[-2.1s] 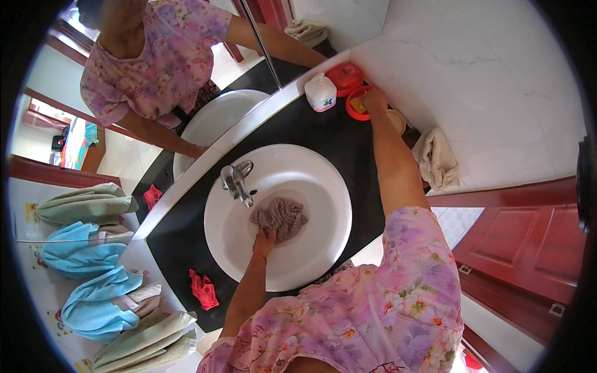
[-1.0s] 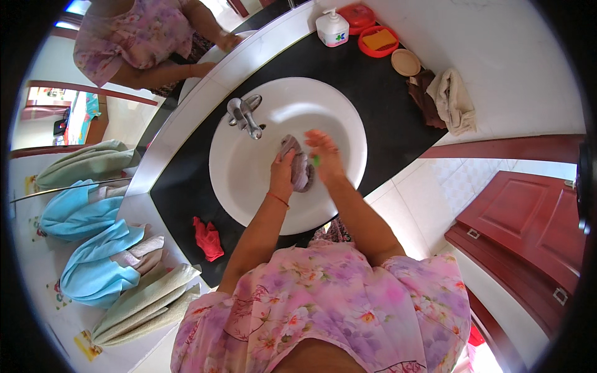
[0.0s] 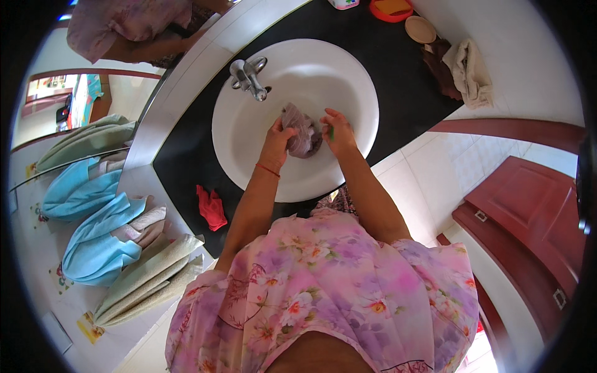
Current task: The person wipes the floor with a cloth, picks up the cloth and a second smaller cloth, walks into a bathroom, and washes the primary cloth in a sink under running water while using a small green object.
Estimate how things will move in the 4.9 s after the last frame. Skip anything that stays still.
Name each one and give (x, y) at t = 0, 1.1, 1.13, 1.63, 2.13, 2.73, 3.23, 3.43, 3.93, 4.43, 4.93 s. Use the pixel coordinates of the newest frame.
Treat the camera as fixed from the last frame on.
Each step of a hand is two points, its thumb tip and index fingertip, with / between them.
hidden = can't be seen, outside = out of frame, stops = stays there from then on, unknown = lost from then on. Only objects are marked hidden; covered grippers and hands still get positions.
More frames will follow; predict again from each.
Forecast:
mauve striped cloth: (300, 131) (280, 131) (282, 132) (291, 143) (292, 139) (292, 141) (284, 140) (286, 143) (289, 134) (280, 124) (275, 141)
small green soap bar: (331, 131) (330, 116) (321, 114) hidden hidden hidden (291, 130) (305, 129) (335, 127) (307, 136) (305, 171)
left hand: (296, 129)/(298, 115) (266, 123)/(281, 110) (268, 123)/(282, 109) (284, 133)/(299, 125) (285, 125)/(302, 116) (282, 129)/(300, 119) (277, 126)/(294, 115) (277, 125)/(294, 114) (273, 126)/(288, 117) (280, 120)/(288, 121) (266, 117)/(274, 112)
right hand: (326, 117)/(323, 111) (312, 118)/(312, 107) (305, 116)/(306, 104) (302, 105)/(299, 105) (295, 106)/(293, 98) (293, 112)/(291, 102) (289, 116)/(288, 104) (284, 127)/(282, 114) (336, 112)/(329, 112) (299, 140)/(299, 134) (299, 170)/(298, 168)

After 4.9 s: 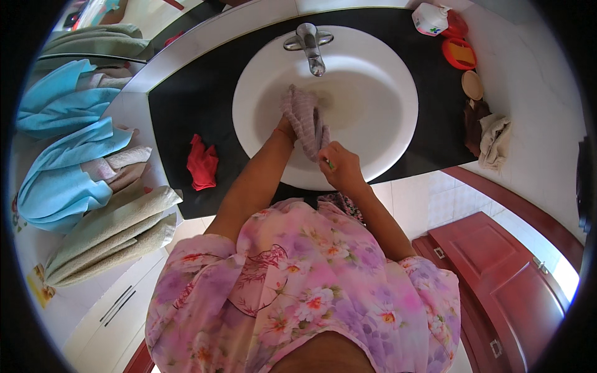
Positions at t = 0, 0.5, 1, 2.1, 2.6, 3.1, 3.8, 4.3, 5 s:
mauve striped cloth: (305, 121) (322, 117) (330, 125) (327, 124) (330, 120) (312, 130) (339, 117) (317, 131) (310, 111)
small green soap bar: (329, 164) (354, 130) (351, 142) hidden hidden (329, 171) hidden hidden (374, 128)
left hand: (301, 91)/(310, 90) (314, 113)/(327, 94) (320, 130)/(313, 115) (306, 132)/(312, 130) (324, 135)/(320, 146) (309, 106)/(303, 108) (322, 138)/(328, 137) (313, 151)/(317, 146) (332, 112)/(332, 91)
right hand: (322, 160)/(323, 158) (338, 126)/(338, 130) (338, 137)/(339, 140) (333, 134)/(335, 133) (314, 159)/(314, 153) (320, 164)/(322, 161) (302, 111)/(304, 107) (293, 121)/(298, 118) (366, 119)/(364, 112)

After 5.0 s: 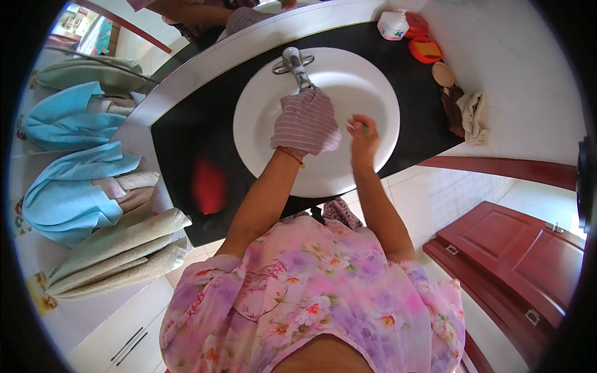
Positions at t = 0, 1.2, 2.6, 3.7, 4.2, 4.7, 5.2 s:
mauve striped cloth: (306, 122) (307, 126) (308, 142) (305, 135) (298, 132) (291, 127) (291, 134)
left hand: (326, 120)/(323, 102) (335, 127)/(333, 106) (330, 120)/(342, 110) (329, 128)/(333, 112) (324, 135)/(324, 114) (320, 120)/(321, 104) (308, 114)/(320, 106)
right hand: (356, 122)/(353, 117) (319, 113)/(319, 99) (328, 114)/(330, 104) (337, 106)/(335, 98) (336, 100)/(327, 96) (324, 110)/(328, 98) (316, 109)/(318, 101)

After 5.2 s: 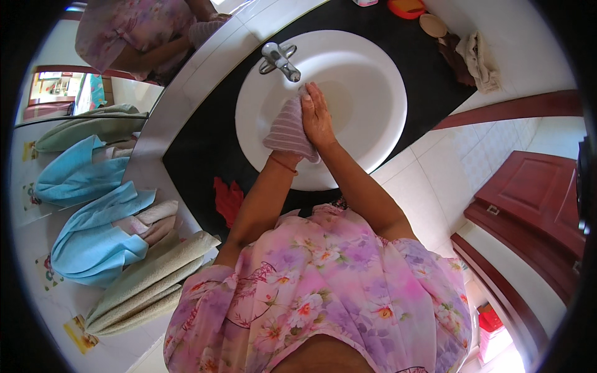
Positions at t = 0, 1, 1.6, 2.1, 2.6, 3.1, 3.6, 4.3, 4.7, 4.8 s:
mauve striped cloth: (290, 131) (293, 129) (287, 133) (286, 135) (281, 132) (301, 125) (298, 122) (299, 119) (301, 116) (297, 114)
left hand: (301, 104)/(311, 93) (295, 114)/(316, 109) (285, 107)/(312, 99) (288, 108)/(312, 98) (274, 117)/(297, 106) (275, 109)/(303, 97) (300, 113)/(313, 106) (300, 102)/(314, 96) (295, 101)/(299, 93) (296, 102)/(309, 93)
right hand: (308, 97)/(309, 89) (311, 117)/(304, 108) (303, 115)/(301, 103) (304, 111)/(301, 100) (297, 121)/(289, 108) (332, 115)/(321, 111) (326, 103)/(301, 96) (316, 105)/(312, 103) (311, 131)/(310, 130) (311, 120)/(310, 117)

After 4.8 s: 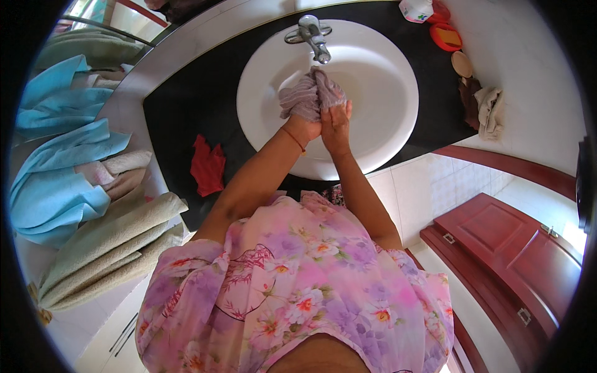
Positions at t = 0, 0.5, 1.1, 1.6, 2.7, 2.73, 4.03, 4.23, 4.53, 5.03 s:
mauve striped cloth: (312, 95) (314, 106) (331, 109) (335, 113) (314, 107) (313, 107) (298, 115) (290, 114) (296, 101) (316, 109)
small green soap bar: hidden (332, 106) hidden hidden hidden hidden hidden (296, 116) (297, 104) (297, 112)
left hand: (315, 83)/(332, 79) (315, 84)/(337, 84) (336, 124)/(335, 110) (312, 123)/(313, 119) (331, 103)/(335, 87) (332, 105)/(336, 88) (307, 111)/(308, 92) (297, 101)/(303, 82) (330, 96)/(331, 79) (319, 98)/(320, 86)
right hand: (325, 106)/(323, 102) (379, 106)/(372, 98) (308, 102)/(315, 85) (320, 104)/(322, 87) (308, 107)/(304, 91) (314, 102)/(310, 85) (285, 111)/(281, 93) (300, 96)/(296, 83) (329, 120)/(319, 120) (378, 103)/(356, 83)

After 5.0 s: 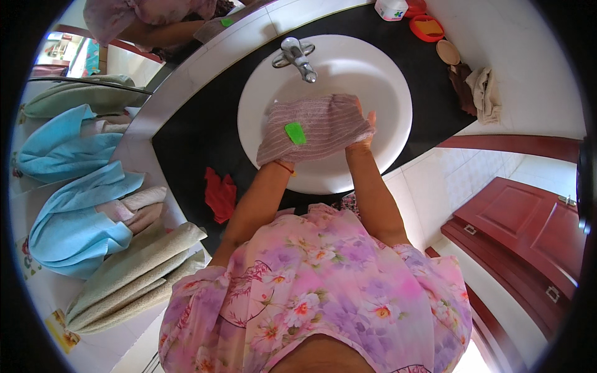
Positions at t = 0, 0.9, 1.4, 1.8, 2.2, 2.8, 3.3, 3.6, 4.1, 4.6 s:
mauve striped cloth: (312, 127) (303, 136) (309, 133) (306, 141) (314, 129) (320, 109) (330, 131) (321, 121) (317, 103) (326, 120)
small green soap bar: (295, 133) (307, 132) (314, 131) (310, 127) (306, 122) (323, 94) (311, 123) hidden hidden hidden
left hand: (313, 117)/(313, 105) (305, 119)/(316, 113) (304, 123)/(318, 116) (303, 124)/(317, 116) (288, 117)/(303, 108) (290, 90)/(314, 80) (299, 110)/(315, 103) (312, 109)/(324, 103) (293, 94)/(318, 85) (317, 103)/(321, 100)
right hand: (371, 111)/(346, 95) (314, 105)/(313, 101) (342, 98)/(335, 91) (322, 100)/(317, 97) (361, 110)/(352, 103) (320, 116)/(307, 110) (346, 111)/(334, 106) (324, 92)/(308, 101) (320, 86)/(305, 78) (326, 103)/(314, 98)

